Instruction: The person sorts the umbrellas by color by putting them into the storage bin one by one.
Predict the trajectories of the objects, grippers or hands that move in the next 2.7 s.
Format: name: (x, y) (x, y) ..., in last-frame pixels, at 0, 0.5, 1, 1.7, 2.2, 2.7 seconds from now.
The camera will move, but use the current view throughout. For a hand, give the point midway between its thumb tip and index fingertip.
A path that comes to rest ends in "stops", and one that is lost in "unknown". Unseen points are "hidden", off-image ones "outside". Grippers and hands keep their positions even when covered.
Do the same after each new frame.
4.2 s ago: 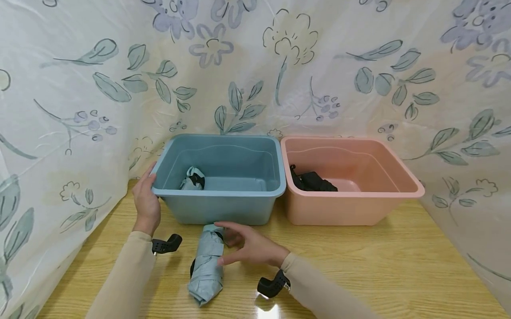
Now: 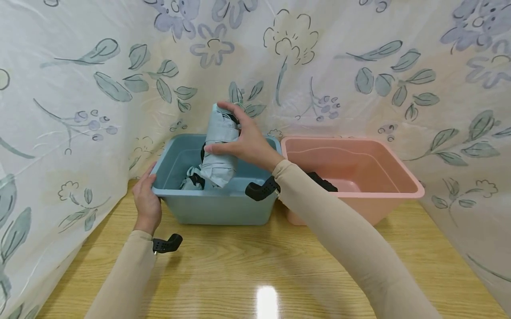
light blue folded umbrella: (220, 146) (214, 160) (215, 163) (213, 174) (216, 182) (216, 182)
right hand: (213, 123) (209, 140) (209, 145) (205, 163) (201, 167) (201, 158)

